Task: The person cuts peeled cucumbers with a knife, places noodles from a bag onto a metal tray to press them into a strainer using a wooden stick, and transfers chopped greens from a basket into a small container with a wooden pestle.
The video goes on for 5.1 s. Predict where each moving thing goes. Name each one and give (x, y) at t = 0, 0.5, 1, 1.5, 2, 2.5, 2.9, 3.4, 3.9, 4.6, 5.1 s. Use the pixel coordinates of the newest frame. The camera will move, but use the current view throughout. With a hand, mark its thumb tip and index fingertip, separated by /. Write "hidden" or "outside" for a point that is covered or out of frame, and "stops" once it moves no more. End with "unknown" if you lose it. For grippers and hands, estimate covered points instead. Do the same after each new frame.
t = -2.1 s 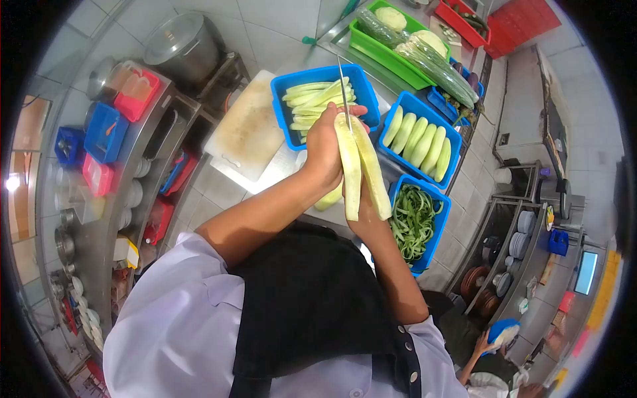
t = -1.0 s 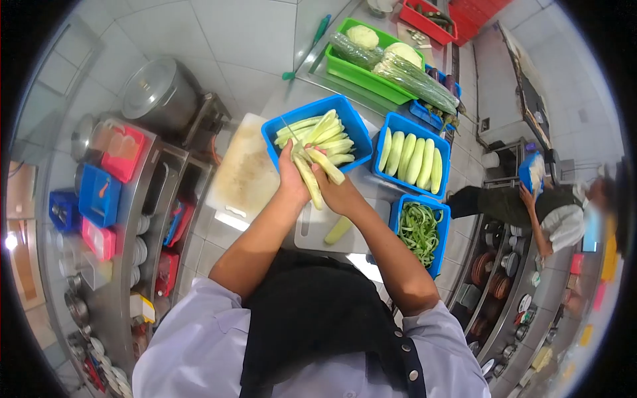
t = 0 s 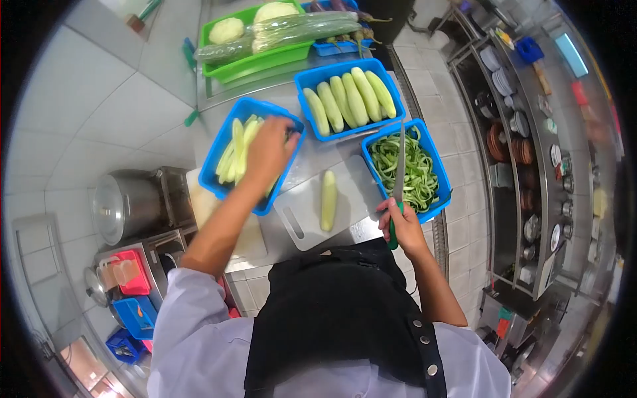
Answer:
green-handled knife: (399, 184) (388, 190) (365, 180) (363, 188) (383, 213) (365, 215) (345, 216) (338, 216) (337, 210) (326, 200) (328, 199)
peeled cucumber half: (328, 200) (332, 188) (329, 191) (331, 203) (311, 179) (300, 174) (286, 171) (279, 179) (295, 173) (314, 179) (327, 188)
left hand: (299, 138)/(290, 122) (341, 200)/(325, 185) (329, 187)/(332, 177) (313, 195)/(305, 176) (272, 166)/(290, 145) (251, 179)/(268, 152) (244, 182)/(245, 155) (236, 185)/(255, 166) (251, 182)/(252, 156) (270, 188)/(273, 163) (266, 195)/(280, 165)
right hand: (389, 200)/(378, 212) (388, 211)/(392, 218) (374, 215)/(377, 214) (373, 231)/(375, 225) (407, 232)/(396, 244) (401, 246)/(399, 267) (388, 251)/(389, 263) (388, 252)/(388, 256) (383, 246)/(382, 249) (376, 237)/(376, 242) (386, 239)/(388, 253)

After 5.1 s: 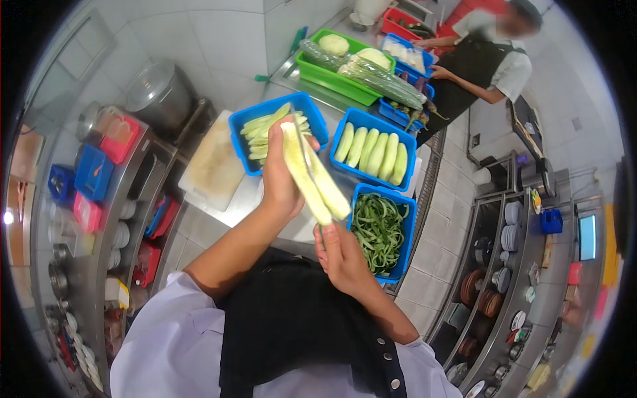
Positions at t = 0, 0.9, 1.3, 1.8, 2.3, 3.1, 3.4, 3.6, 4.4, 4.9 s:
green-handled knife: (308, 164) (301, 159) (300, 148) (303, 146) (300, 145) (287, 139) (289, 146) (305, 164) (289, 152) (284, 145)
peeled cucumber half: (312, 173) (309, 176) (314, 178) (330, 194) (326, 200) (316, 200) (322, 203) (323, 203) (324, 203) (319, 200)
left hand: (275, 126)/(297, 120) (270, 126)/(294, 121) (275, 129)/(298, 123) (287, 144)/(307, 138) (279, 144)/(314, 141) (280, 141)/(301, 147) (282, 147)/(306, 155) (283, 146)/(313, 160) (281, 153)/(306, 154) (277, 150)/(301, 155)
right hand: (326, 226)/(320, 247) (318, 231)/(314, 241) (318, 226)/(314, 229) (318, 219)/(314, 204) (317, 213)/(314, 191) (313, 212)/(311, 201) (316, 209)/(313, 197) (319, 210)/(314, 208) (311, 211)/(307, 195) (306, 211)/(302, 201)

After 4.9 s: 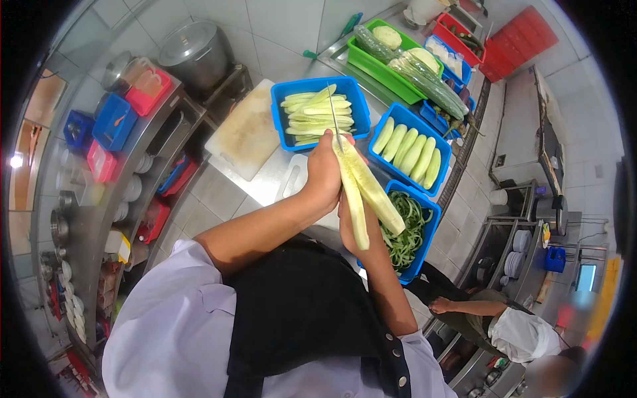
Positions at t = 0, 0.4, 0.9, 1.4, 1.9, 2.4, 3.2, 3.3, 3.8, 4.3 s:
green-handled knife: (335, 127) (321, 112) (315, 102) (317, 101) (319, 95) (315, 113) (338, 196) (334, 195) (329, 193) (329, 190)
peeled cucumber half: (362, 190) (346, 175) (331, 149) (323, 149) (319, 144) (310, 139) (311, 98) (308, 96) (304, 99) (299, 101)
left hand: (330, 131)/(353, 142) (315, 118)/(340, 130) (309, 98)/(330, 109) (312, 97)/(330, 113) (317, 94)/(330, 113) (306, 101)/(319, 111) (333, 96)/(342, 85) (333, 94)/(339, 89) (327, 87)/(327, 81) (327, 92)/(330, 87)
right hand: (345, 198)/(342, 187) (328, 179)/(326, 166) (313, 171)/(315, 157) (309, 157)/(307, 157) (304, 149)/(312, 131) (309, 141)/(306, 156) (321, 202)/(318, 208) (320, 203)/(319, 210) (317, 207)/(317, 214) (315, 207)/(315, 214)

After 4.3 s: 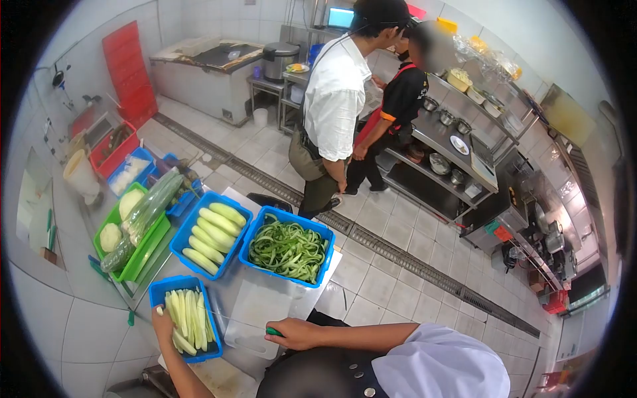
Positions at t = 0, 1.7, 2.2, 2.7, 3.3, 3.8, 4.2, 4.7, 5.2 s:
green-handled knife: (251, 325) hidden (354, 337) (361, 342) (337, 326) (309, 301) (313, 308) (338, 296) (334, 292)

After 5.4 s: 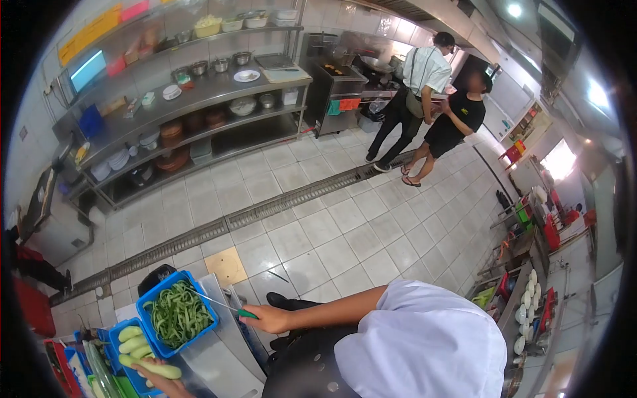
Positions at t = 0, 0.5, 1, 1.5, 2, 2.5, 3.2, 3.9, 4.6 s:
green-handled knife: (223, 305) (217, 311) (267, 287) (296, 270) (287, 286) (235, 338) outside outside outside
whole peeled cucumber: (152, 367) (215, 350) (265, 316) (290, 301) (288, 313) (224, 376) outside outside outside
left hand: (133, 365)/(144, 358) (199, 357)/(197, 342) (231, 317)/(222, 305) (244, 306)/(248, 295) (267, 323)/(259, 303) (231, 370)/(218, 370) outside outside outside
right hand: (243, 324)/(245, 320) (245, 340)/(246, 328) (294, 323)/(288, 307) (317, 306)/(312, 287) (312, 317)/(301, 300) (258, 336)/(262, 335) outside outside outside

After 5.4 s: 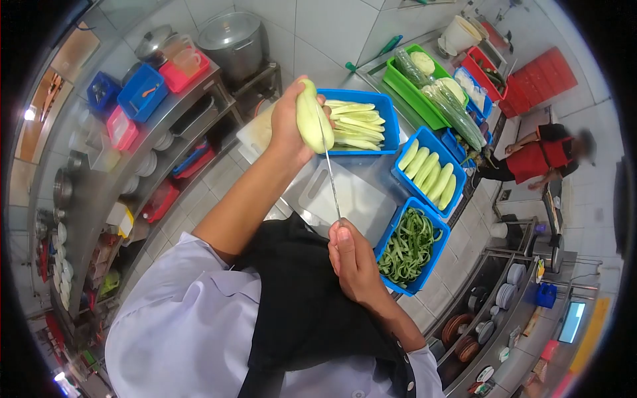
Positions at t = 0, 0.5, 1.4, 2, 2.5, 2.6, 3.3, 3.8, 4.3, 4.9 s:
green-handled knife: (330, 174) (326, 176) (338, 172) (340, 150) (331, 165) (330, 161) (333, 136) (340, 134) (334, 135) (341, 140)
whole peeled cucumber: (314, 117) (311, 114) (332, 140) (344, 159) (332, 158) (333, 161) (349, 185) (357, 193) (354, 188) (363, 202)
left hand: (307, 83)/(311, 79) (307, 82)/(312, 79) (325, 104)/(334, 105) (333, 122)/(342, 125) (316, 110)/(324, 114) (316, 113)/(325, 118) (328, 130)/(337, 133) (336, 140)/(346, 142) (327, 137)/(338, 138) (336, 148)/(352, 152)
right hand: (340, 230)/(333, 246) (338, 228)/(333, 248) (343, 218)/(335, 238) (345, 213)/(338, 228) (339, 227)/(333, 237) (337, 223)/(332, 234) (343, 211)/(337, 227) (344, 221)/(339, 213) (339, 214)/(335, 201) (343, 209)/(349, 181)

